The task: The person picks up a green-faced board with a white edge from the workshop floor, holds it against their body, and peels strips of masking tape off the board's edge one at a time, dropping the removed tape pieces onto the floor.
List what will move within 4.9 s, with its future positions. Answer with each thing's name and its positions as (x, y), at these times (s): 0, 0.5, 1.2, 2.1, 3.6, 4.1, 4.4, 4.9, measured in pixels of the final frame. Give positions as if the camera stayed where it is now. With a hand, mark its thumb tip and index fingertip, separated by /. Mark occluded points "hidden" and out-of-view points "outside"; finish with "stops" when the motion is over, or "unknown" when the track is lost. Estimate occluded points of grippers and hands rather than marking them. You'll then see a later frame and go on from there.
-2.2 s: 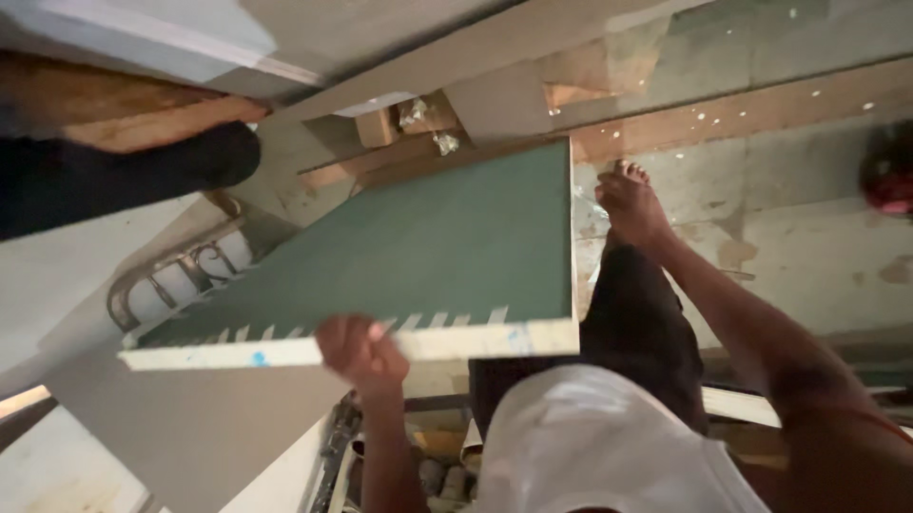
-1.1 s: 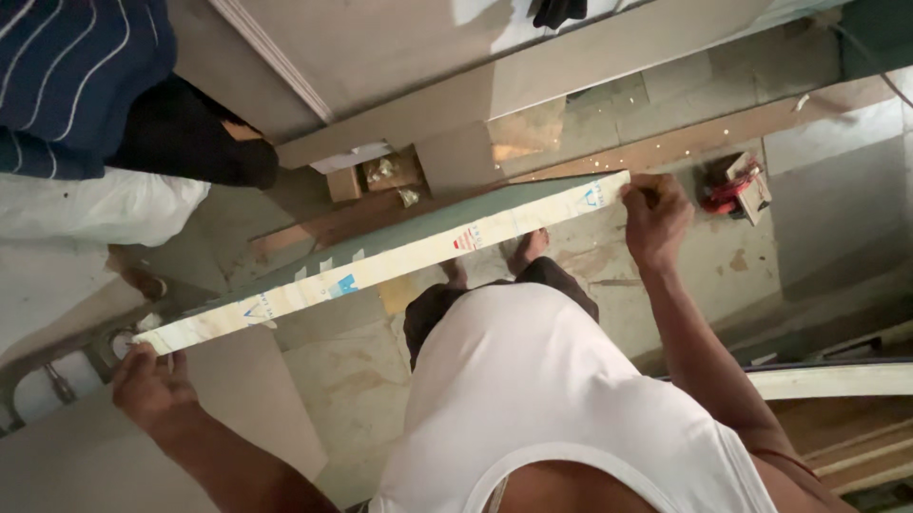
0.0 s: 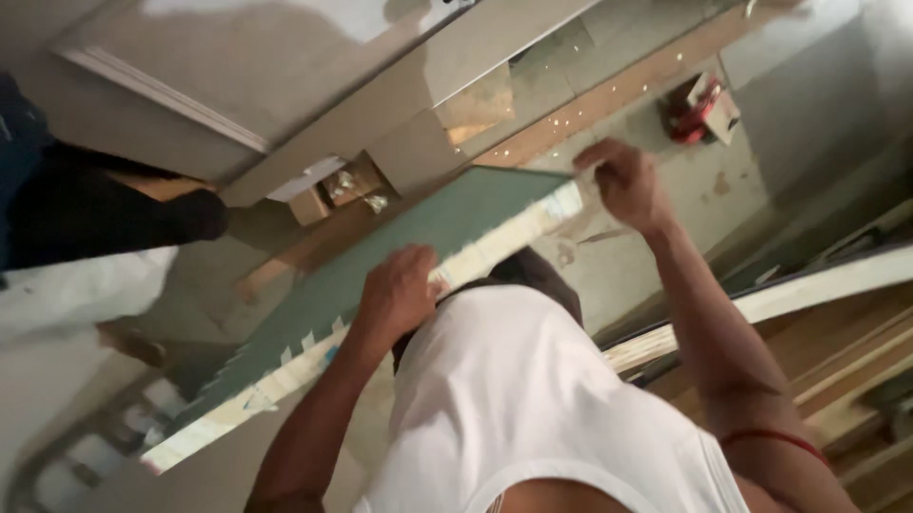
green board with white edge: (378, 278) (385, 285) (390, 281) (406, 247) (466, 236) (460, 252) (458, 247) (453, 241)
left hand: (439, 284)/(427, 267) (509, 289)/(506, 267) (547, 251)/(567, 198) (526, 251)/(559, 184) (520, 191)/(533, 127) (506, 189)/(511, 134) (495, 181)/(500, 133) (494, 176)/(498, 122)
right hand: (610, 174)/(582, 170) (605, 213)/(598, 220) (625, 228)/(604, 210) (601, 228)/(595, 217) (526, 186)/(534, 169) (501, 207)/(530, 183) (515, 194)/(526, 186) (522, 189)/(528, 184)

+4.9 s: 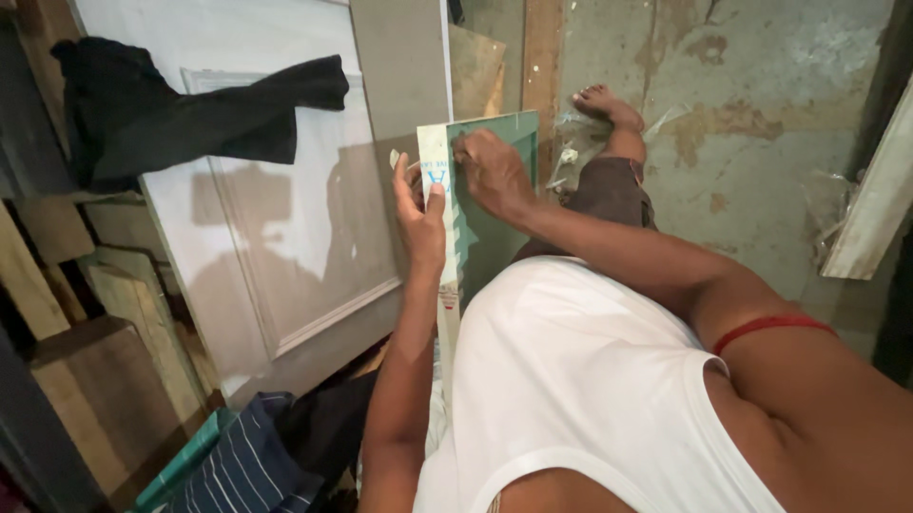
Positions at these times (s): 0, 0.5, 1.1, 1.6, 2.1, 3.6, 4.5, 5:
green board with white edge: (471, 249) (475, 234) (461, 173) (468, 217) (472, 143) (476, 187) (474, 182) (472, 199)
bunch of masking tape strips: (394, 160) (372, 162) (506, 222) (515, 208) (566, 147) (569, 141) (555, 123) (478, 158)
left hand: (439, 183)/(402, 152) (424, 199)/(388, 175) (490, 220)/(486, 193) (448, 166)/(433, 145) (455, 164)/(418, 131) (436, 169)/(430, 151) (442, 186)/(438, 179) (450, 173)/(449, 167)
right hand: (468, 160)/(463, 154) (490, 125)/(496, 123) (515, 221)/(505, 190) (534, 199)/(535, 193) (588, 149)/(580, 148) (589, 148)/(585, 146) (577, 128)/(569, 122) (490, 157)/(483, 150)

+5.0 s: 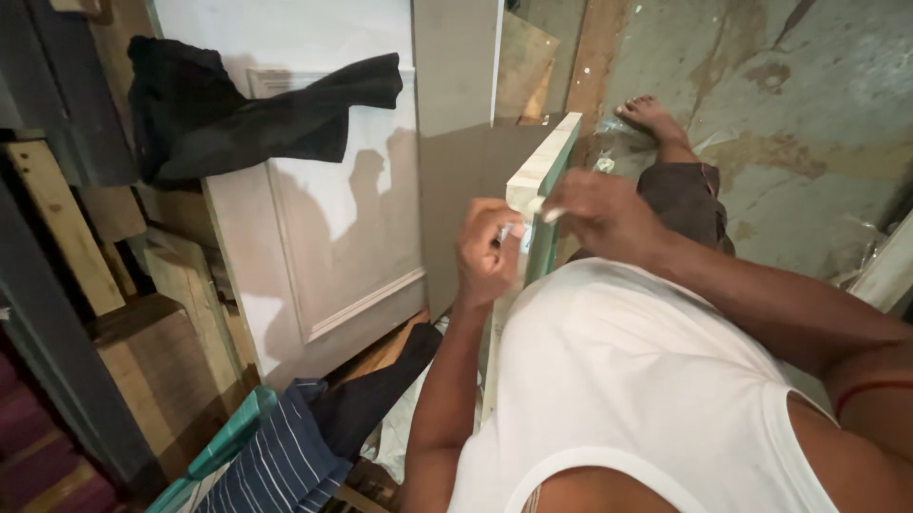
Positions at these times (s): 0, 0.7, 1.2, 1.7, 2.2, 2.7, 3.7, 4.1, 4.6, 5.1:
green board with white edge: (535, 249) (538, 231) (541, 221) (523, 250) (515, 256) (543, 222) (474, 342) (468, 335) (462, 327) (462, 327)
bunch of masking tape strips: (545, 209) (576, 178) (588, 171) (571, 156) (525, 163) (555, 160) (504, 159) (476, 160) (472, 164) (465, 158)
left hand: (516, 221)/(517, 215) (518, 206)/(505, 202) (506, 212)/(504, 195) (477, 204)/(481, 202) (492, 208)/(493, 202) (529, 218)/(505, 177) (501, 227)/(473, 194) (488, 213)/(449, 190) (485, 204)/(445, 180) (474, 201)/(442, 177)
right hand: (558, 211)/(551, 201) (587, 182)/(575, 180) (595, 172)/(583, 170) (571, 176)/(560, 151) (533, 153)/(524, 157) (561, 155)/(553, 155) (512, 145)/(502, 144) (469, 150)/(460, 150) (463, 153)/(453, 152) (454, 146)/(447, 147)

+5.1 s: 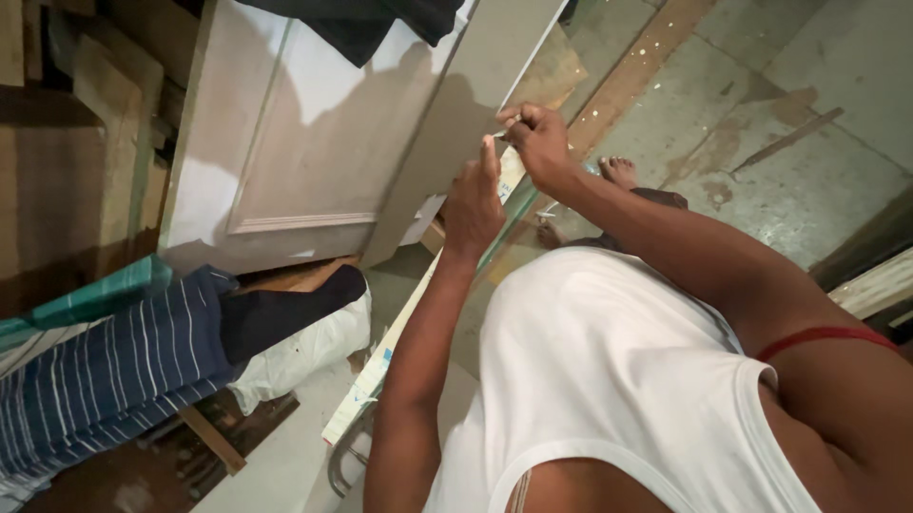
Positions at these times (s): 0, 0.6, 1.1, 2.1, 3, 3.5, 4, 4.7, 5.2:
green board with white edge: (428, 282) (482, 263) (480, 264) (405, 323) (420, 308) (417, 310) (418, 302) (435, 305) (435, 306)
bunch of masking tape strips: (504, 128) (503, 132) (497, 118) (466, 175) (487, 202) (465, 184) (467, 119) (489, 147) (510, 156)
left hand: (497, 173)/(487, 134) (491, 180)/(490, 178) (473, 221)/(474, 220) (472, 218)/(475, 214) (500, 229)/(467, 191) (488, 244)/(450, 219) (495, 224)/(459, 193) (487, 237)/(486, 242) (502, 243)/(499, 244)
right hand: (500, 113)/(493, 110) (497, 117)/(491, 114) (501, 111)/(492, 111) (503, 203)/(480, 185) (488, 204)/(499, 199) (471, 184)/(466, 178) (460, 103)/(457, 100) (494, 136)/(488, 133) (516, 146)/(509, 144)

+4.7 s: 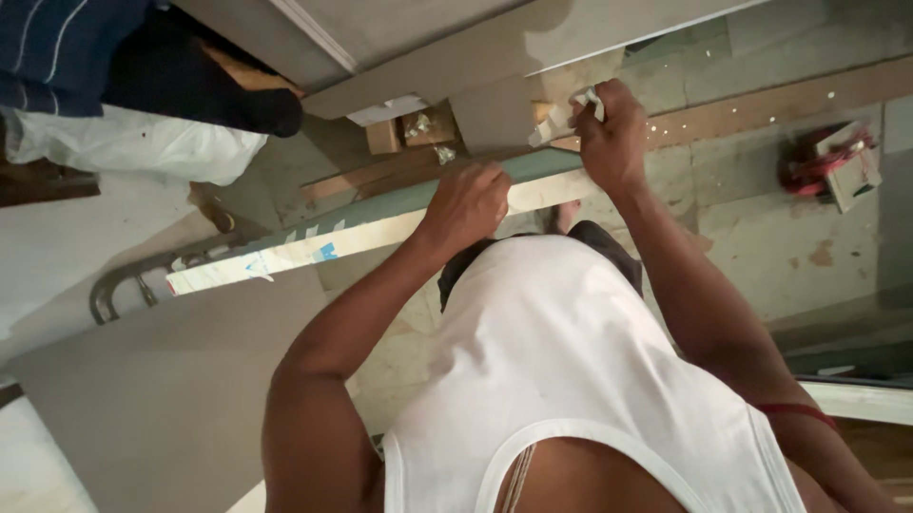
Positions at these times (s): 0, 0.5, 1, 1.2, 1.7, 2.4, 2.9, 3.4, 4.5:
green board with white edge: (399, 218) (396, 219) (409, 218) (408, 215) (411, 206) (419, 205) (418, 208) (395, 203) (430, 229)
bunch of masking tape strips: (571, 114) (584, 140) (598, 176) (597, 179) (595, 183) (594, 181) (596, 176) (588, 142) (521, 196)
left hand: (497, 193)/(494, 196) (499, 206)/(495, 205) (526, 242)/(518, 241) (508, 238)/(495, 242) (508, 207)/(501, 225) (517, 249)/(551, 189) (535, 244)/(569, 198) (495, 202)/(504, 173) (476, 179)/(487, 163)
right hand: (583, 108)/(583, 101) (597, 136)/(595, 129) (619, 181)/(609, 171) (621, 185)/(610, 178) (615, 187)/(607, 181) (615, 191)/(606, 174) (619, 182)/(608, 171) (595, 160)/(600, 141) (508, 195)/(536, 182)

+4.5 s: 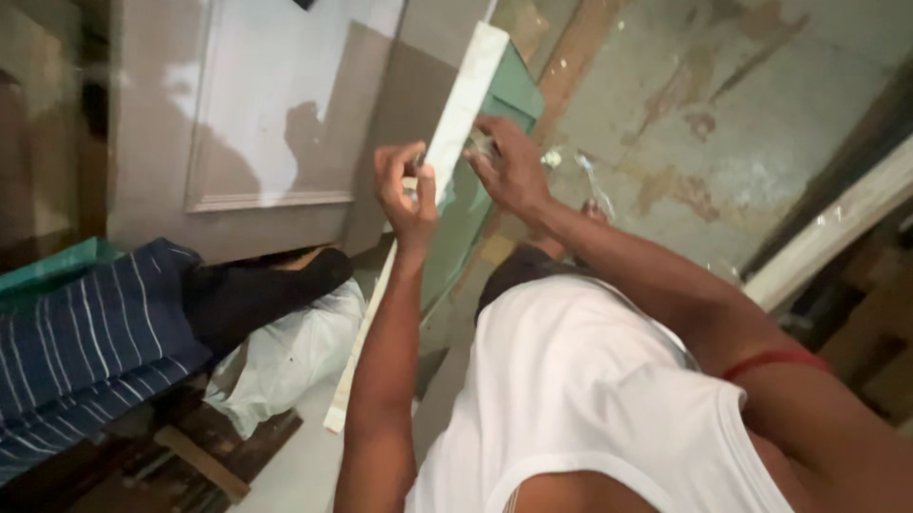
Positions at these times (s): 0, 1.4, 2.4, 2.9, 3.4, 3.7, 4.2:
green board with white edge: (442, 235) (441, 214) (469, 188) (468, 196) (455, 220) (449, 241) (449, 241)
small wad of masking tape: hidden hidden hidden hidden (510, 203) (474, 221) (473, 238)
left hand: (427, 167)/(421, 147) (426, 140)/(426, 126) (455, 157)/(455, 140) (452, 155)/(448, 134) (435, 188)/(439, 156) (448, 227)/(444, 171) (439, 239)/(474, 218)
right hand: (471, 154)/(478, 122) (493, 130)/(489, 129) (498, 140)/(502, 146) (489, 139)/(496, 147) (510, 202)/(509, 186) (475, 231)/(482, 229) (476, 255)/(474, 237)

